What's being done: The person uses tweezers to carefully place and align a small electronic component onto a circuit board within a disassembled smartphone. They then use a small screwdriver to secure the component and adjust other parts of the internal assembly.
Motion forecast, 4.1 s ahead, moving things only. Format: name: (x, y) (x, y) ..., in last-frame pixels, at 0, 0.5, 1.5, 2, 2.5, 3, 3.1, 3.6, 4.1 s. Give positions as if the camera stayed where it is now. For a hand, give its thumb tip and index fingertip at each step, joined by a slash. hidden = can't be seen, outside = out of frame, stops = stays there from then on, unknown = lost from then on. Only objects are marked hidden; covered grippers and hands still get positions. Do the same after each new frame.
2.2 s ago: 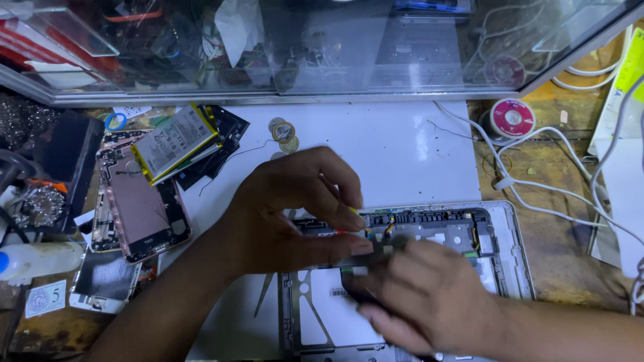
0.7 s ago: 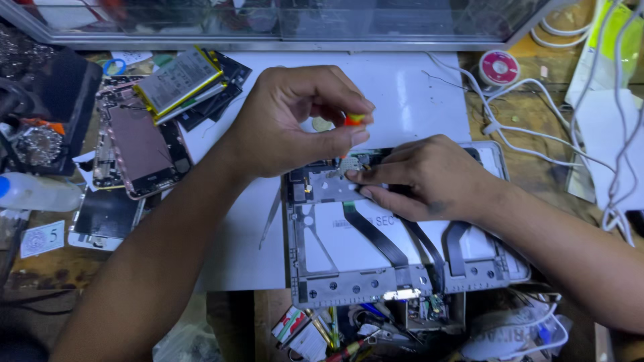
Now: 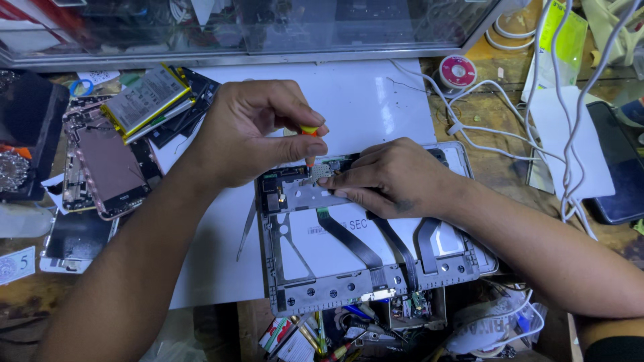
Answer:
small orange screwdriver with yellow cap: (310, 153) (312, 154) (315, 142) (312, 157) (297, 129) (217, 36) (219, 36) (243, 52) (237, 49)
left hand: (316, 152)/(313, 129) (315, 146)/(312, 131) (315, 157)/(323, 123) (306, 175)/(307, 155) (292, 116)/(294, 71) (220, 40)/(226, 18) (223, 40)/(227, 23) (246, 52)/(250, 35) (240, 54)/(244, 42)
right hand: (340, 199)/(329, 189) (346, 197)/(327, 187) (390, 117)/(377, 108) (412, 70)/(404, 71) (418, 67)/(410, 65) (404, 78)/(400, 76) (404, 77)/(398, 74) (406, 73)/(401, 65) (405, 75)/(400, 68)

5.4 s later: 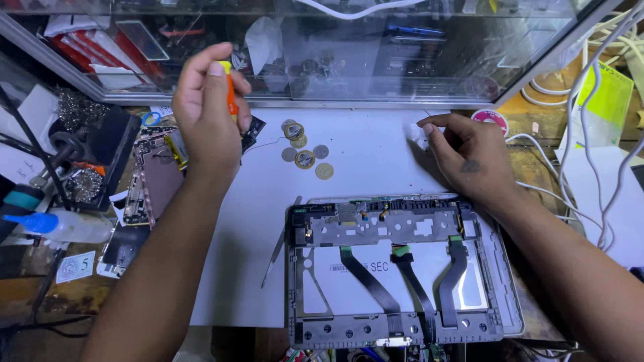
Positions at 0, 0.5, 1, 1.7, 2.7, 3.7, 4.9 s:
small orange screwdriver with yellow cap: (230, 98) (248, 105) (258, 87) (280, 138) (286, 140) (277, 100) (268, 120)
left hand: (220, 66)/(231, 49) (239, 76)/(251, 62) (257, 86)/(264, 72) (278, 101)/(285, 81) (290, 110)/(298, 92) (283, 103)/(291, 89) (291, 102)/(297, 92)
right hand: (428, 128)/(426, 124) (433, 128)/(427, 124) (433, 133)/(428, 128) (432, 132)/(426, 129) (385, 248)/(347, 216) (388, 255)/(347, 228) (383, 252)/(346, 229)

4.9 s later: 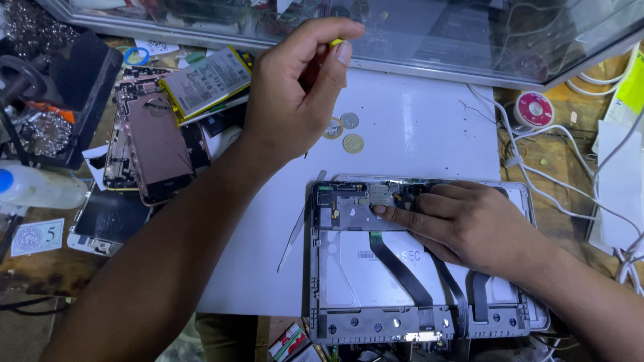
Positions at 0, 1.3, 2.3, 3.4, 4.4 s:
small orange screwdriver with yellow cap: (314, 72) (335, 54) (348, 53) (352, 130) (403, 146)
left hand: (347, 53)/(356, 41) (347, 58)/(355, 47) (361, 58)/(367, 48) (347, 75)/(357, 94) (413, 153)/(428, 118)
right hand: (416, 234)/(381, 208) (411, 230)/(388, 196) (398, 214)/(400, 197) (407, 187)/(399, 185) (391, 221)/(393, 183)

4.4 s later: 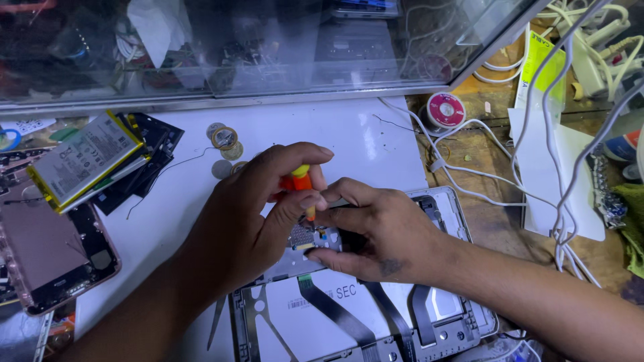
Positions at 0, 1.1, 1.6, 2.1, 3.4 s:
small orange screwdriver with yellow cap: (304, 191) (311, 226) (324, 209) (324, 208) (314, 212)
left hand: (315, 196)/(322, 157) (332, 235)/(341, 192) (324, 213)/(343, 178) (327, 225)/(347, 180) (320, 210)/(337, 169)
right hand: (317, 262)/(313, 221) (320, 262)/(321, 225) (324, 261)/(323, 217) (344, 246)/(332, 223) (342, 232)/(325, 216)

